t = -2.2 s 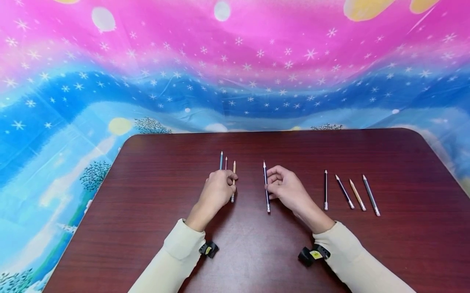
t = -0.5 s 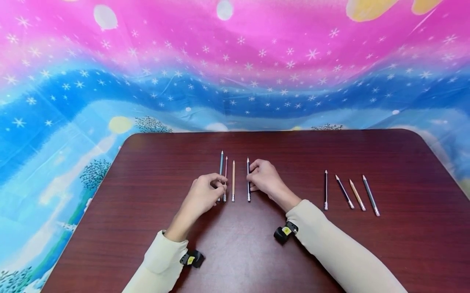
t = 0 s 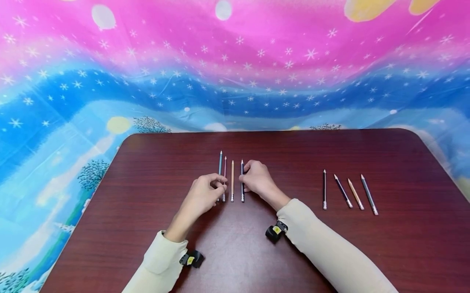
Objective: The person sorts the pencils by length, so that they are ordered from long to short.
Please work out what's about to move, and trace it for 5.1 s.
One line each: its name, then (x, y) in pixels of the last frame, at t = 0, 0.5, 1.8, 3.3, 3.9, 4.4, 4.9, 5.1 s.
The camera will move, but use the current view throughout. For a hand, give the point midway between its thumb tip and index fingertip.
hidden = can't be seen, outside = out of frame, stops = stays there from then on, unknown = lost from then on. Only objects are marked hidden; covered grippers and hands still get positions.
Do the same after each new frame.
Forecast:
left hand: (228, 185) (230, 186) (225, 187) (231, 186) (235, 185) (246, 188) (271, 190) (285, 192)
right hand: (244, 175) (243, 175) (243, 174) (257, 175) (280, 175) (302, 178) (327, 182) (337, 183)

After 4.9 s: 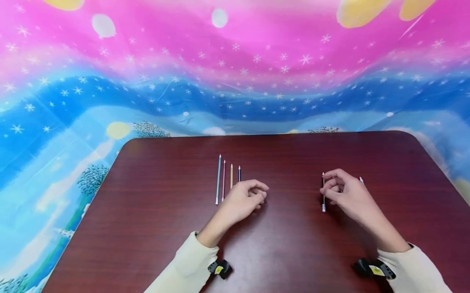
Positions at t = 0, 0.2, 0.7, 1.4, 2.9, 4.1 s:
gray-teal pencil: (361, 180) (361, 180) (361, 180) (361, 180) (372, 193) (373, 192)
left hand: (269, 193) (283, 195) (309, 192) (323, 190) stops
right hand: (325, 184) (334, 185) (354, 186) (372, 188) (371, 193) (371, 193)

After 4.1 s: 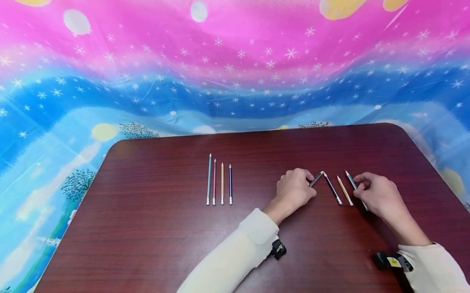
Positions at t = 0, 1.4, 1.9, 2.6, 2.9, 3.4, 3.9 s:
black pencil: (312, 184) (301, 183) (283, 180) (265, 179) (262, 179) (259, 179) (256, 181)
gray-teal pencil: (357, 190) (343, 186) (315, 185) (282, 182) (275, 182) (269, 181) (268, 182)
left hand: (316, 186) (306, 183) (286, 179) (269, 179) (266, 179) (262, 179) (259, 180)
right hand: (361, 187) (345, 183) (317, 183) (284, 180) (277, 181) (270, 180) (269, 180)

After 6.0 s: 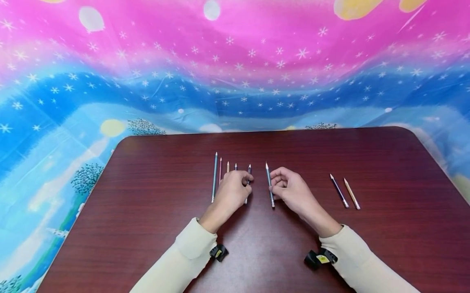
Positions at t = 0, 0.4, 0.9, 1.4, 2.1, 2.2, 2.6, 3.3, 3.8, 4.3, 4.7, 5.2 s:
gray-teal pencil: (269, 185) (271, 184) (269, 185) (267, 185) (267, 185) (266, 185) (260, 183) (250, 184) (247, 185) (247, 185) (247, 184) (251, 184)
left hand: (253, 184) (252, 185) (249, 184) (248, 183) (248, 183) (248, 183) (245, 185) stops
right hand: (272, 184) (272, 185) (272, 185) (271, 185) (270, 186) (269, 185) (265, 183) (256, 182) (254, 180) stops

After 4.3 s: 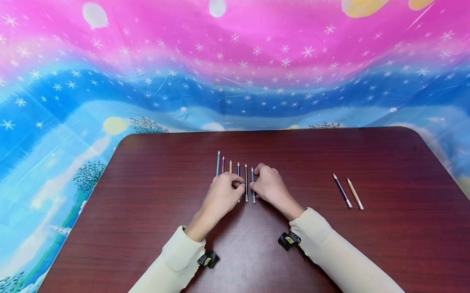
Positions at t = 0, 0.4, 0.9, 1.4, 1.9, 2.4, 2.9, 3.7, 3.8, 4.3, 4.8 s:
left hand: (245, 185) (246, 185) (246, 185) (246, 186) (248, 186) (256, 186) (270, 185) (319, 192) (323, 192) (337, 190) (341, 189)
right hand: (255, 179) (255, 178) (256, 178) (263, 178) (279, 179) (299, 179) (326, 183) (350, 181) (351, 181) (364, 184) (363, 185)

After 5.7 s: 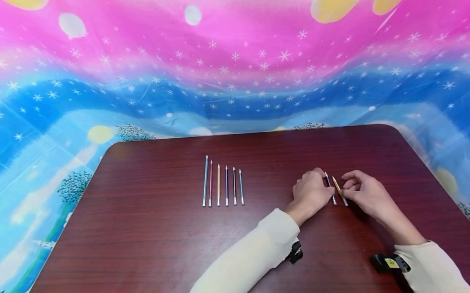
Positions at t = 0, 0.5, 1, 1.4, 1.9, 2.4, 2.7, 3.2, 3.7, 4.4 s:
short dark blue pencil: (330, 188) (329, 189) (326, 186) (326, 185) (325, 185) (318, 183) (313, 182) (298, 179) (279, 178) (261, 180)
short tan wooden pencil: (340, 191) (341, 191) (340, 190) (341, 190) (340, 189) (338, 189) (332, 186) (316, 184) (295, 182) (272, 182)
left hand: (333, 184) (333, 184) (331, 187) (327, 192) (327, 193) (325, 186) (321, 183) (306, 176) (286, 175) (269, 177)
right hand: (345, 185) (344, 186) (343, 187) (344, 186) (344, 186) (341, 185) (337, 181) (320, 178) (301, 176) (281, 178)

